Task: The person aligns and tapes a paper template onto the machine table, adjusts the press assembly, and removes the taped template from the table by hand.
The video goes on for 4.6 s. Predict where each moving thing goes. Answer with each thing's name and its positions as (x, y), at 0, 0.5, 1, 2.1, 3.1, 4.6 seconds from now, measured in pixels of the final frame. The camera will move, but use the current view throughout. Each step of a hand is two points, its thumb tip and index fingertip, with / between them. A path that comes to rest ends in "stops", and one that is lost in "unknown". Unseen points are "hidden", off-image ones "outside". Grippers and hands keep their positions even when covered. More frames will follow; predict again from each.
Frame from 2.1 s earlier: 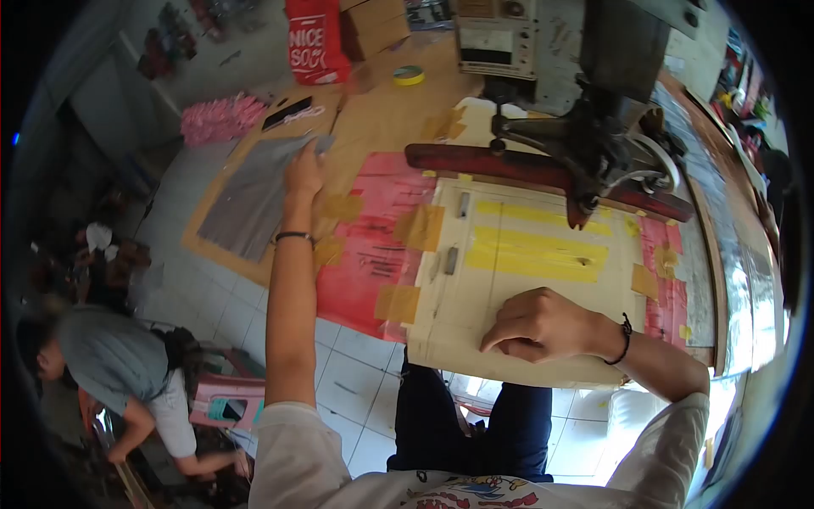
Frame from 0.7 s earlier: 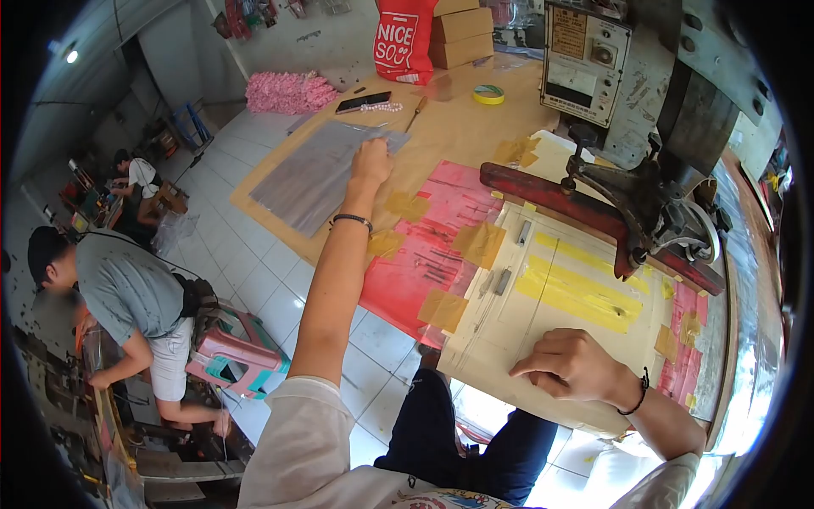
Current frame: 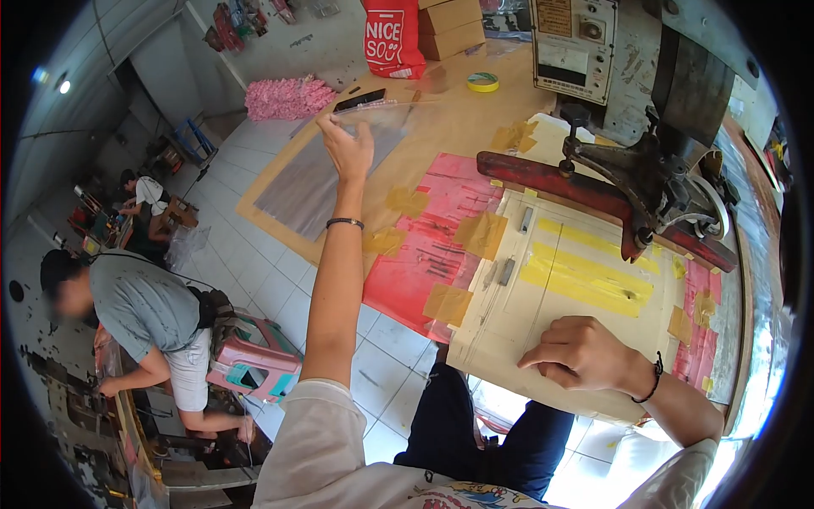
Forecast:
clear plastic sheet: (337, 159) (339, 152) (350, 172) (384, 224) (588, 376) (589, 325)
left hand: (358, 118)/(338, 114) (357, 110)/(349, 124) (390, 149)/(389, 140) (402, 168)/(400, 162) (557, 408)/(574, 341) (562, 273)/(545, 215)
right hand: (543, 369)/(530, 366) (544, 369)/(529, 366) (544, 368)/(530, 367) (551, 353)/(532, 351) (694, 345)/(699, 303) (659, 309)/(670, 270)

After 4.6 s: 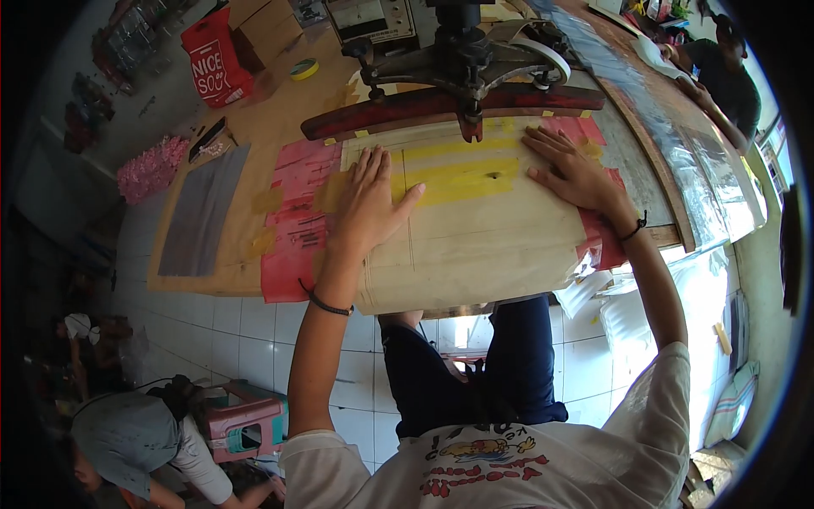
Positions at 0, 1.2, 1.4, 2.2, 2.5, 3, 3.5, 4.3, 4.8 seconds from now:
left hand: (417, 188)/(381, 149) (403, 180)/(391, 169) (403, 183)/(394, 174) (394, 189)/(392, 173) (393, 186)/(390, 167) (394, 187)/(388, 164) stops
right hand: (533, 172)/(529, 135) (561, 159)/(558, 142) (562, 161)/(560, 150) (559, 166)/(552, 145) (559, 164)/(555, 141) (558, 165)/(553, 138) (559, 161)/(553, 135) (562, 161)/(551, 138) (566, 162)/(555, 148)

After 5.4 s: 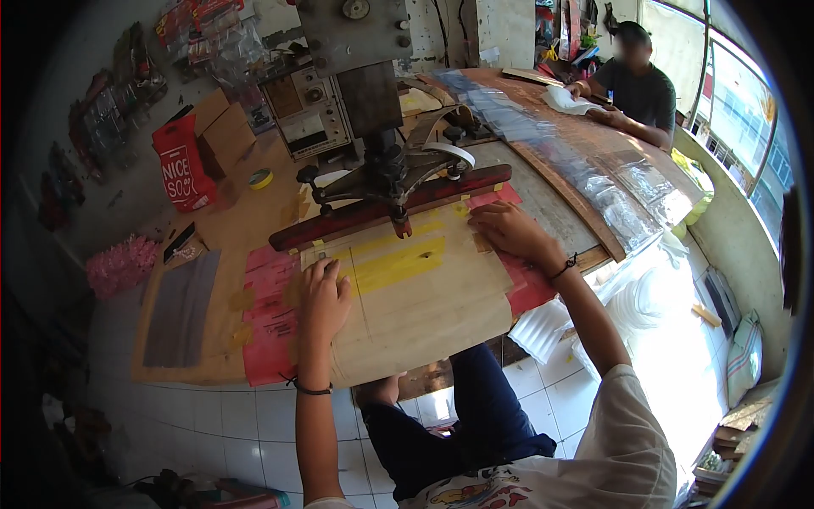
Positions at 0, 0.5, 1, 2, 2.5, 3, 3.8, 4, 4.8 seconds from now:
clear plastic sheet: (412, 293) (412, 292) (414, 293) (413, 290) (413, 292) (412, 289) (412, 291) (415, 292) (447, 302)
left hand: (344, 280)/(336, 262) (345, 278)/(337, 261) (353, 279)/(338, 262) (361, 276)/(335, 250) (362, 278)/(334, 253) (362, 281)/(340, 262) (364, 281)/(345, 262) (360, 276)/(338, 258) (385, 285)/(362, 254)
right hand: (485, 229)/(474, 222) (481, 233)/(472, 222) (474, 244)/(466, 221) (473, 232)/(466, 214) (473, 234)/(465, 216) (483, 229)/(473, 207) (485, 226)/(478, 207) (493, 230)/(486, 226) (554, 222)/(548, 219)

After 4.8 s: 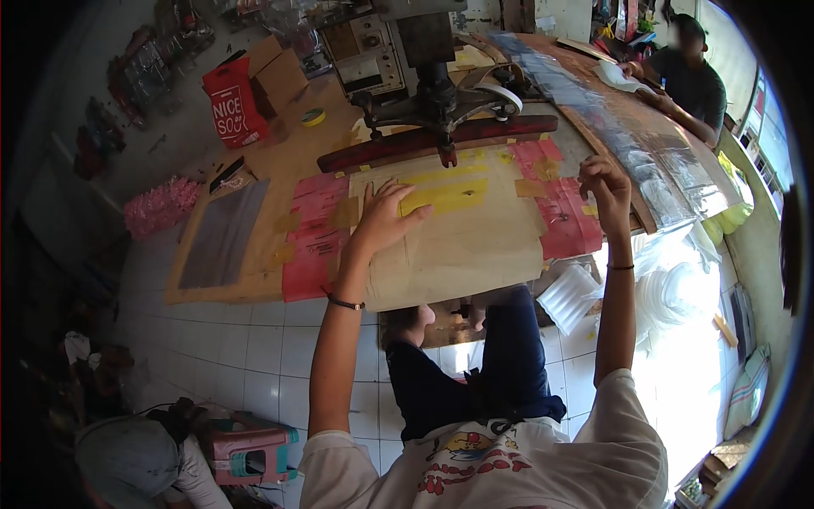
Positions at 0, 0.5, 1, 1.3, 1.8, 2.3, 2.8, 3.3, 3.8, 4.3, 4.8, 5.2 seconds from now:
clear plastic sheet: (483, 235) (551, 250) (603, 243) (588, 240) (517, 205) (506, 201) (496, 211) (478, 221) (481, 234) (488, 234) (458, 233) (471, 248)
left hand: (428, 214)/(408, 185) (499, 200)/(476, 169) (575, 187)/(561, 181) (525, 196)/(507, 184) (410, 78)/(422, 108) (408, 98)/(415, 116) (407, 121)/(411, 134) (406, 146)/(406, 154) (414, 159)/(411, 175) (464, 198)/(469, 209) (379, 248)/(389, 254) (429, 210)/(431, 209)
right hand: (590, 176)/(585, 170) (666, 237)/(674, 242) (644, 224)/(688, 187) (651, 166)/(642, 167) (632, 121)/(619, 126) (618, 123)/(614, 141) (597, 132)/(598, 155) (557, 160)/(560, 176) (573, 167)/(568, 171) (525, 194)/(526, 183) (555, 155)/(550, 153) (453, 168)/(449, 156)

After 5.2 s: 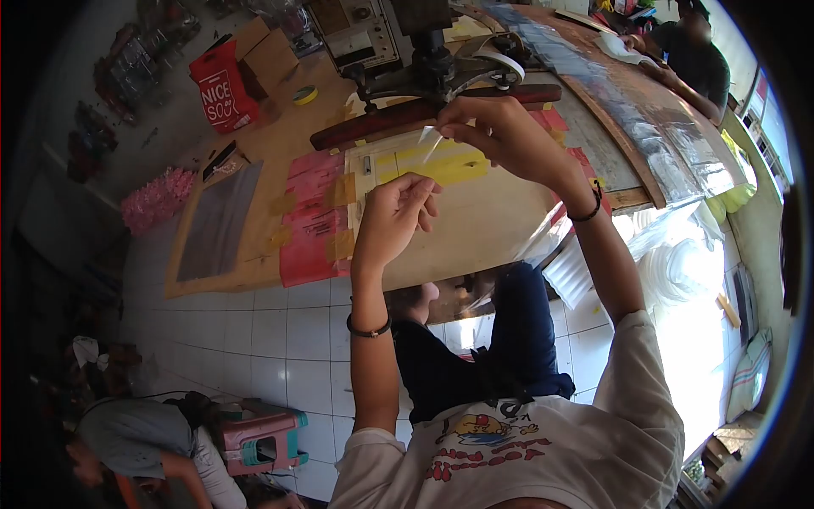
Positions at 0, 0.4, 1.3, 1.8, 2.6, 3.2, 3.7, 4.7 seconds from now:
clear plastic sheet: (477, 223) (464, 205) (454, 214) (459, 215) (458, 205) (456, 211) stops
left hand: (430, 184)/(432, 182) (418, 159)/(417, 163) (421, 187)/(380, 157) (419, 178)/(380, 153) (409, 164)/(374, 139) (395, 185)/(373, 161) (389, 186)/(378, 169) (381, 197)/(372, 179)
right hand: (455, 137)/(450, 125) (555, 222)/(555, 222) (528, 153)/(533, 132) (506, 165)/(510, 138) (501, 140)/(503, 118) (542, 156)/(539, 144) (544, 161)/(540, 153) (542, 160)/(539, 154)

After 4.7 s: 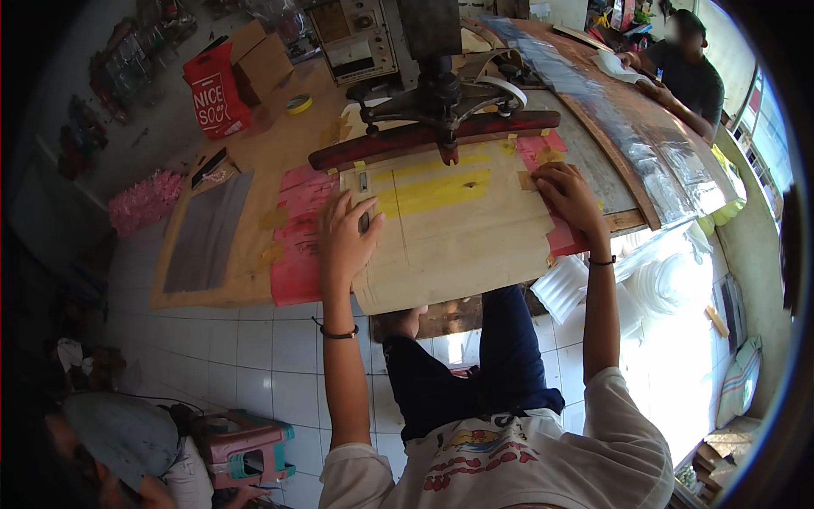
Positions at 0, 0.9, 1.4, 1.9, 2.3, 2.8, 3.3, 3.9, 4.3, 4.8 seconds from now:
clear plastic sheet: (455, 235) (456, 231) (458, 231) (457, 233) (439, 235) (439, 236) (441, 233) (442, 235) (444, 235) (449, 238)
left hand: (378, 217)/(370, 198) (379, 217)/(372, 199) (379, 215)/(371, 198) (378, 217)/(370, 198) (319, 238)/(306, 223) (313, 244)/(303, 227) (336, 233)/(318, 221) (343, 231)/(328, 217) stops

